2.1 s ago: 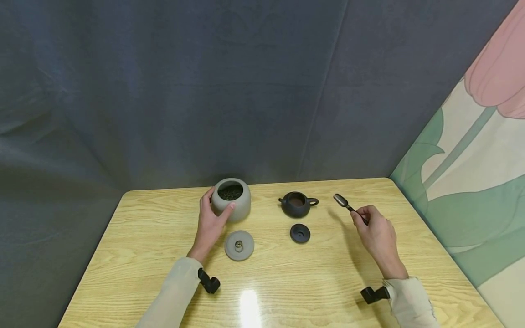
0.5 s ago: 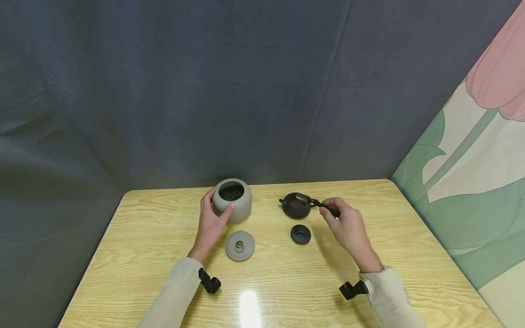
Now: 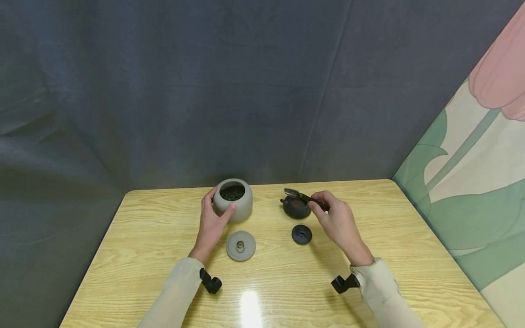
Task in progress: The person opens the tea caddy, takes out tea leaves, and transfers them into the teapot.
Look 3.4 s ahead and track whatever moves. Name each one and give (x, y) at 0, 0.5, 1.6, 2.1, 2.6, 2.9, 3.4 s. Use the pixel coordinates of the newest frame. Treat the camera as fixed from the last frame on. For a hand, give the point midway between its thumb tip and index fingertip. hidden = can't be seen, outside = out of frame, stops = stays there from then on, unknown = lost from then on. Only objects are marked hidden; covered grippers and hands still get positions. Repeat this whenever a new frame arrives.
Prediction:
dark long-handled tea scoop: (304, 198) (300, 194) (281, 189) (268, 187) (262, 185) (257, 187) (249, 185)
right hand: (317, 201) (313, 198) (291, 193) (280, 191) (273, 188) (268, 188) (257, 186)

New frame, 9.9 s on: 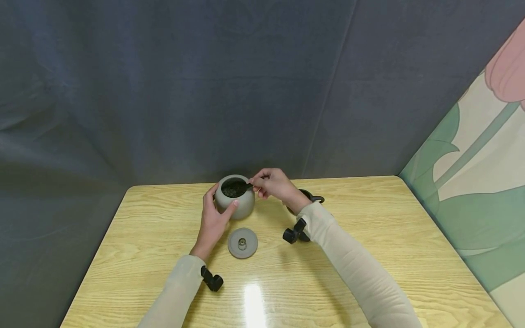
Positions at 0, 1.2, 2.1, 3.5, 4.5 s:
dark long-handled tea scoop: (249, 186) (252, 182) (255, 178) (267, 179) (288, 181)
scoopful of dark green tea leaves: hidden (234, 187) (236, 183) (250, 182) (270, 182)
right hand: (257, 182) (265, 177) (268, 174) (285, 175) (307, 179)

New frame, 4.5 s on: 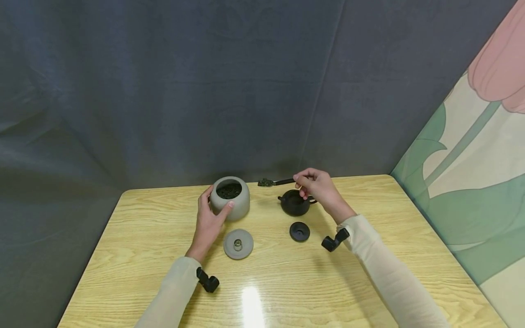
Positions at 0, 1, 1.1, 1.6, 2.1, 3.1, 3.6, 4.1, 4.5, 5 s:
dark long-handled tea scoop: (282, 181) (308, 189) (311, 190) (315, 196) (317, 198) (315, 196) (315, 196) stops
scoopful of dark green tea leaves: (265, 182) (291, 188) (293, 190) (297, 195) stops
right hand: (301, 179) (326, 187) (328, 188) (334, 193) (334, 195) (331, 194) (330, 192) (329, 193) (326, 191) (322, 192)

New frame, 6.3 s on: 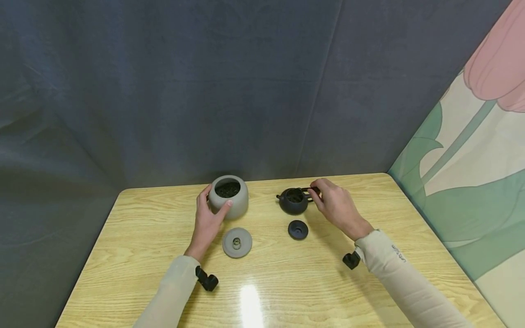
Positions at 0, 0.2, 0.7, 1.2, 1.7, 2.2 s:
dark long-handled tea scoop: (307, 190) (308, 189) (319, 185) (316, 180) (303, 175) (288, 176)
right hand: (316, 191) (316, 191) (335, 183) (335, 179) (322, 173) (308, 174)

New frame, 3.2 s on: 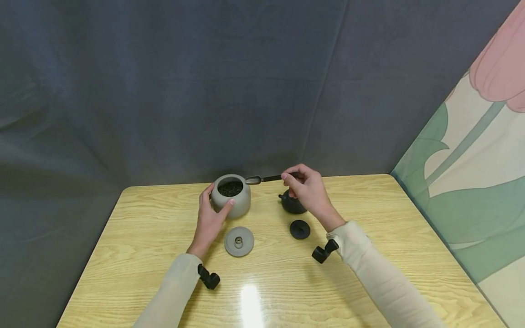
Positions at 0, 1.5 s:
dark long-handled tea scoop: (270, 179) (241, 180)
right hand: (288, 176) (247, 182)

